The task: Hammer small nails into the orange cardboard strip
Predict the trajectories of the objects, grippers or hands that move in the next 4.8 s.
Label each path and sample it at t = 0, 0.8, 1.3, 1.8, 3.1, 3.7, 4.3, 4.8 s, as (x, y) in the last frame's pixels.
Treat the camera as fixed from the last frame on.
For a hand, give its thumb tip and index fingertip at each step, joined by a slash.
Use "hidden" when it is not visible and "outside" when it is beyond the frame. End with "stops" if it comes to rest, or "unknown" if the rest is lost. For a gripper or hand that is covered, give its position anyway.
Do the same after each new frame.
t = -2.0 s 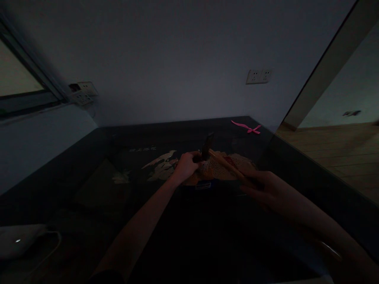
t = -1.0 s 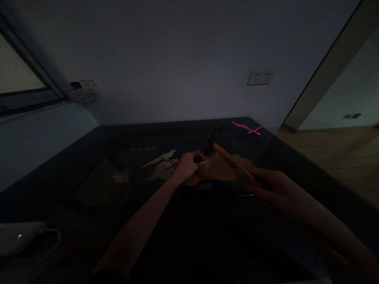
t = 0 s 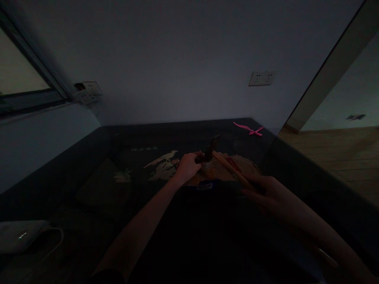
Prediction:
hammer with wooden handle: (232, 170) (233, 170) (235, 167) (232, 168) (246, 162) stops
left hand: (205, 163)/(207, 160) (205, 163)/(207, 160) (206, 162)/(207, 161) (206, 162)/(207, 161) (211, 163)/(208, 150) (192, 202)/(193, 201) (190, 202)/(192, 199) (189, 199)/(189, 201)
right hand: (242, 191)/(235, 187) (241, 192)/(233, 186) (243, 190)/(235, 183) (241, 190)/(233, 185) (248, 182)/(242, 172) stops

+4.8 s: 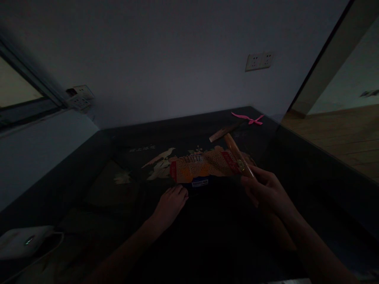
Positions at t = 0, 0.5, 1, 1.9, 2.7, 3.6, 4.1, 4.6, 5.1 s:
hammer with wooden handle: (237, 156) (238, 156) (237, 157) (237, 158) (236, 159) (241, 148) (227, 154) (226, 160) (226, 161)
small metal nail: hidden (198, 206) (189, 196) (181, 200) (203, 156) (202, 157) stops
left hand: (185, 197)/(186, 198) (192, 204)/(196, 204) (195, 202)/(193, 196) (194, 200)/(194, 194) (204, 153)/(203, 153) (202, 158)/(203, 157) stops
right hand: (240, 177)/(235, 166) (240, 176)/(234, 167) (240, 177)/(234, 166) (238, 177)/(233, 167) (238, 178)/(232, 167) (245, 172)/(235, 156) (237, 180)/(223, 165) (238, 183)/(229, 175) (237, 183)/(229, 176)

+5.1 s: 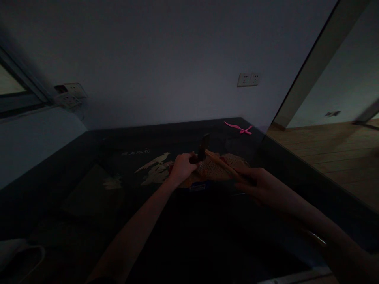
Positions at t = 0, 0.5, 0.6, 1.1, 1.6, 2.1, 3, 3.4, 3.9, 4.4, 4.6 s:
hammer with wooden handle: (225, 166) (229, 163) (228, 163) (227, 169) (229, 163) (226, 164) (226, 169) (226, 167) (228, 165) (239, 165) (240, 166)
left hand: (199, 163)/(199, 162) (200, 162)/(200, 162) (200, 162)/(200, 162) (200, 163)/(200, 162) (199, 162)/(199, 161) (200, 163)/(199, 162) (199, 163)/(200, 162) (200, 163)/(199, 162) (200, 163)/(199, 161) (205, 162)/(202, 151) (208, 163)/(207, 153)
right hand: (236, 185)/(228, 179) (238, 186)/(233, 183) (238, 186)/(232, 183) (237, 188)/(231, 184) (236, 186)/(232, 183) (235, 187)/(228, 183) (235, 189)/(228, 185) (235, 188)/(228, 182) (235, 188)/(227, 179) (243, 184)/(235, 174) (244, 185)/(236, 175)

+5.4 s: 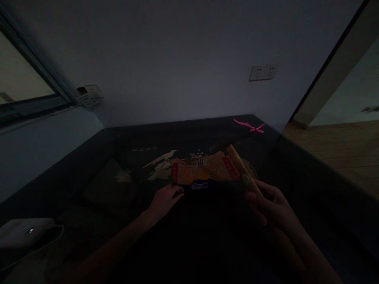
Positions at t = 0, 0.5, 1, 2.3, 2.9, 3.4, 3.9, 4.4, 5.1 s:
hammer with wooden handle: (242, 169) (239, 170) (238, 170) (241, 170) (240, 163) (231, 161) (232, 158) (230, 164) (232, 163)
small metal nail: hidden (187, 203) (186, 203) (206, 159) stops
left hand: (181, 194)/(183, 193) (184, 197)/(184, 197) (191, 210)/(190, 201) (205, 159)/(205, 159) (205, 162)/(205, 161) stops
right hand: (246, 192)/(238, 178) (243, 193)/(236, 179) (242, 192)/(235, 179) (241, 189)/(236, 179) (244, 185)/(238, 171) (240, 188)/(230, 173) (239, 184)/(227, 167) (240, 190)/(231, 179) (238, 188)/(231, 180)

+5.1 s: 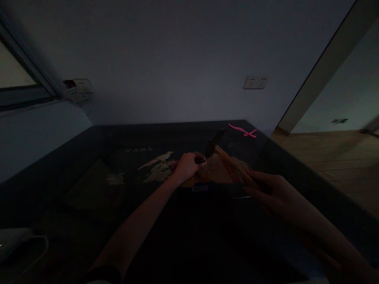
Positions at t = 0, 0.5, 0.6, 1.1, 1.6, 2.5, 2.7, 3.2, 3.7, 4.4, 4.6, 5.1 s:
hammer with wooden handle: (235, 165) (231, 172) (235, 169) (221, 164) (215, 165) (232, 174) (250, 172) (289, 215) (339, 271) (283, 231) (269, 215) (252, 192)
orange cardboard strip: (212, 171) (212, 171) (212, 171) (212, 171) (212, 171) (212, 171) (213, 171) (215, 170) (215, 169) (247, 156) (254, 154) (257, 155)
small dark blue box: (200, 189) (200, 189) (200, 189) (200, 189) (200, 189) (200, 189) (199, 188) (200, 187) (199, 186) (231, 171) (237, 169) (241, 169)
left hand: (205, 164)/(205, 162) (206, 165)/(206, 162) (206, 164)/(206, 160) (189, 166)/(190, 161) (190, 165)/(191, 163) (190, 165)/(191, 165) (191, 166)/(192, 162) (188, 177)/(184, 159) (192, 185)/(188, 161) (226, 169)/(221, 153) (233, 167)/(227, 152) (239, 169)/(226, 144)
right hand: (242, 189)/(234, 181) (241, 192)/(234, 188) (242, 191)/(233, 182) (228, 184)/(217, 175) (223, 185)/(214, 178) (240, 193)/(233, 187) (253, 199)/(245, 185) unknown

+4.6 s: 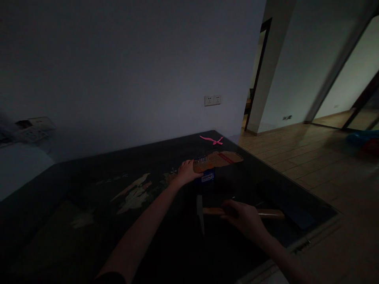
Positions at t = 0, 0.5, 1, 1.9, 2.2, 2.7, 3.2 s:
hammer with wooden handle: (229, 211) (217, 195) (210, 189) stops
left hand: (202, 175)/(196, 163) (205, 176)/(193, 156) (172, 228)/(178, 221) (172, 242)/(178, 245) stops
right hand: (224, 215)/(222, 208) (211, 199)/(211, 195) (208, 193)/(207, 190) (208, 193)/(207, 190) (211, 192)/(209, 189) (212, 189)/(210, 188) (211, 189)/(208, 185)

